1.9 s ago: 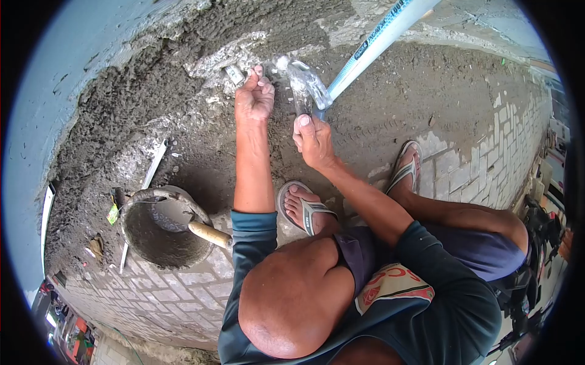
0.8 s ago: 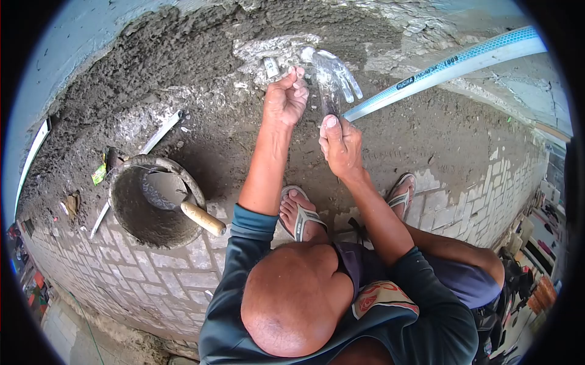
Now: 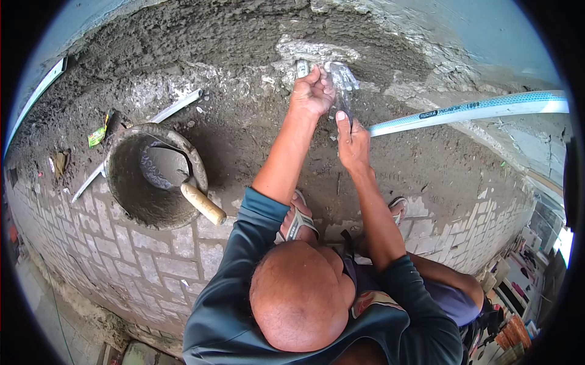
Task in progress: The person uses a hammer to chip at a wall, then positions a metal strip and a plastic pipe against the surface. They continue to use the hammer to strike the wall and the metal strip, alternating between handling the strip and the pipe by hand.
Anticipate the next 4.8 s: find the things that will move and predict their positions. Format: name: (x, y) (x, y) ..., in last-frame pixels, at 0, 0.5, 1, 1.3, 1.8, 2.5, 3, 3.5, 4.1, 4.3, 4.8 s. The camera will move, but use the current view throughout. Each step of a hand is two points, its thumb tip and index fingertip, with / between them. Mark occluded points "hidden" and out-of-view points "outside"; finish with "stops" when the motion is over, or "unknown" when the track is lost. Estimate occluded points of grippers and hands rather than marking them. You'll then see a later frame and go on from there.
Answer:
claw hammer with dark handle: (344, 98) (352, 102) (364, 106) (365, 114) (346, 118) (319, 152) (319, 152) (319, 152) (363, 137) (381, 133) (362, 129)
white and blue PVC pipe with elbow: (462, 112) (462, 112) (462, 112) (462, 112) (462, 112) (466, 129) (510, 171) (491, 157) stops
small metal nail used as a chisel: (321, 69) (322, 71) (343, 83) (330, 87) (323, 81) (314, 91) hidden hidden hidden hidden (323, 83)
left hand: (313, 62)/(315, 64) (314, 63)/(315, 64) (337, 75)/(338, 76) (329, 81)/(328, 78) (321, 73)/(323, 71) (317, 90)/(319, 93) (325, 96)/(325, 98) (317, 95)/(317, 95) (328, 93)/(326, 91) (327, 85)/(327, 85) (321, 75)/(323, 75)
right hand: (341, 113)/(343, 127) (348, 120)/(342, 137) (358, 128)/(348, 142) (361, 132)/(348, 143) (344, 131)/(327, 148) (419, 117)/(436, 113) (490, 158)/(497, 162) (405, 133)/(411, 134) (351, 157)/(354, 161) (371, 149)/(358, 155) (352, 137)/(331, 146)

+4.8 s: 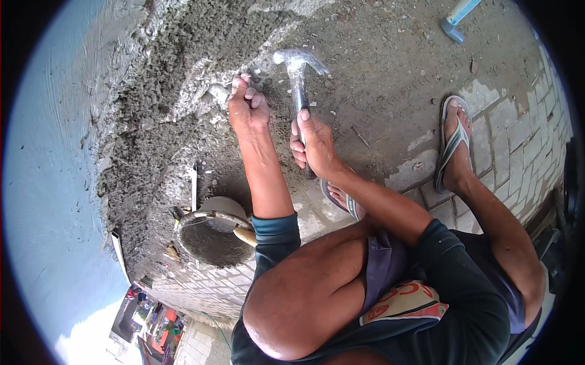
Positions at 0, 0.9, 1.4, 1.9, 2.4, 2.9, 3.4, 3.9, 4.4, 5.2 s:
claw hammer with dark handle: (300, 94) (275, 100) (272, 101) (281, 97) (279, 102) (280, 100) (268, 102) (282, 116) (278, 102) (287, 109)
small metal nail used as a chisel: (245, 78) (241, 79) (237, 82) (240, 81) (239, 86) (241, 83) (230, 79) (230, 84) (237, 80) (231, 80)
left hand: (235, 76)/(237, 74) (233, 75)/(234, 73) (232, 79)/(232, 76) (232, 83)/(232, 80) (232, 87)/(233, 84) (230, 79)/(234, 79) (223, 74)/(227, 73) (224, 85)/(225, 82) (227, 78)/(231, 76) (224, 78)/(227, 78)
right hand: (300, 110)/(295, 133) (278, 127)/(292, 136) (282, 130)/(292, 135) (285, 127)/(295, 130) (283, 133)/(293, 138) (286, 134)/(297, 140) (283, 120)/(292, 122) (277, 126)/(289, 127) (288, 121)/(297, 121) (281, 122)/(292, 123)

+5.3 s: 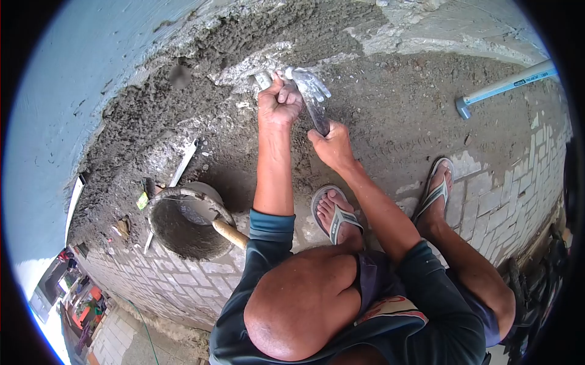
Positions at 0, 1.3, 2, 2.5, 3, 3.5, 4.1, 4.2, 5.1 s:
claw hammer with dark handle: (313, 103) (327, 109) (308, 96) (322, 107) (322, 106) (308, 101) (333, 103) (338, 106) (335, 115)
small metal nail used as a chisel: (278, 75) (281, 78) (274, 76) (307, 108) (282, 80) (287, 86) (293, 94) (292, 97) (266, 119)
left hand: (276, 70)/(278, 71) (274, 76)/(277, 73) (268, 70)/(272, 69) (305, 105)/(306, 101) (276, 75)/(280, 73) (272, 72)/(272, 74) (284, 88)/(287, 87) (289, 94)/(290, 91) (274, 111)/(273, 109)
right hand: (312, 130)/(319, 135) (325, 138)/(332, 142) (316, 121)/(323, 121) (324, 131)/(331, 130) (325, 135)/(331, 133) (317, 122)/(322, 120) (324, 131)/(329, 130) (328, 133)/(333, 133) (332, 145)/(339, 148)

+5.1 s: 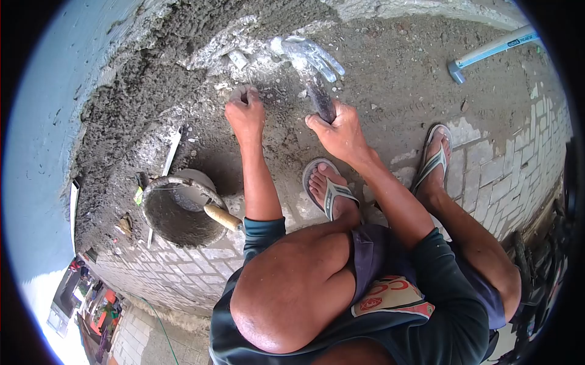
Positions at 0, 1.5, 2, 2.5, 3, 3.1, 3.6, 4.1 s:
claw hammer with dark handle: (313, 84) (279, 70) (284, 77) (311, 66) (299, 72) (287, 73) (298, 71) (304, 72)
small metal nail used as a chisel: (245, 97) hidden hidden (267, 64) (247, 51) (246, 52) (254, 55) (263, 56)
left hand: (252, 88)/(251, 86) (233, 82)/(232, 81) (243, 84)/(240, 82) (252, 57)/(255, 55) (239, 52)/(244, 48) (239, 51)/(244, 49) (247, 54)/(249, 54) (255, 54)/(257, 52)
right hand: (312, 115)/(320, 117) (278, 113)/(294, 122) (279, 123)/(295, 129) (302, 109)/(319, 119) (295, 105)/(307, 107) (296, 99)/(307, 101) (303, 100)/(310, 101) (305, 103)/(315, 105)

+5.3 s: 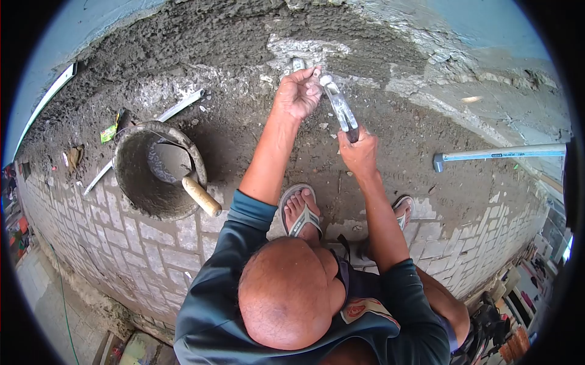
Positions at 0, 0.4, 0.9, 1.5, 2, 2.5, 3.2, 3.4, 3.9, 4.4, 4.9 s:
claw hammer with dark handle: (342, 109) (340, 120) (337, 125) (342, 106) (344, 116) (337, 102) (331, 100) (338, 106) (342, 107) (349, 78) (345, 91)
small metal nail used as a chisel: (317, 71) (315, 76) (313, 75) (319, 88) (313, 78) (313, 67) (309, 69) (311, 68) (316, 70) hidden hidden
left hand: (311, 67)/(320, 65) (310, 72)/(315, 71) (308, 72)/(315, 71) (312, 82)/(314, 80) (309, 73)/(312, 72) (310, 63)/(316, 65) (305, 64)/(317, 66) (306, 64)/(318, 65) (312, 62)/(314, 66) (297, 84)/(309, 84) (302, 82)/(309, 83)
right hand: (339, 129)/(348, 132) (338, 135)/(345, 133) (339, 135)/(348, 130) (341, 127)/(350, 131) (341, 133)/(349, 135) (331, 121)/(337, 125) (329, 124)/(334, 125) (331, 124)/(333, 126) (337, 131)/(343, 137) (351, 102)/(354, 122) (345, 106)/(352, 126)

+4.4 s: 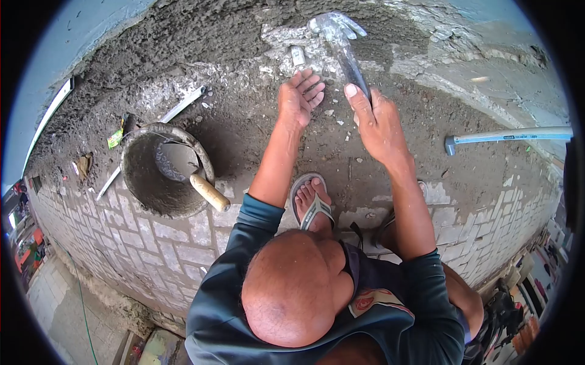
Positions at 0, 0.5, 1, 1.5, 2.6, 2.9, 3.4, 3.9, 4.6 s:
claw hammer with dark handle: (347, 62) (345, 75) (341, 81) (364, 93) (354, 100) (355, 93) (348, 85) (339, 82) (348, 84)
left hand: (297, 73)/(310, 71) (302, 70)/(310, 70) (305, 67)/(313, 67) (327, 79)/(331, 80) (312, 58)/(315, 59) (313, 53)/(317, 52) (307, 51)/(311, 51) (310, 52)/(317, 52) (313, 55)/(316, 56)
right hand: (351, 86)/(357, 107) (347, 91)/(357, 111) (343, 98)/(356, 118) (366, 111)/(371, 132) (355, 122)/(357, 140) (353, 114)/(354, 132) (345, 106)/(348, 125) (341, 96)/(342, 110) (347, 102)/(347, 123)

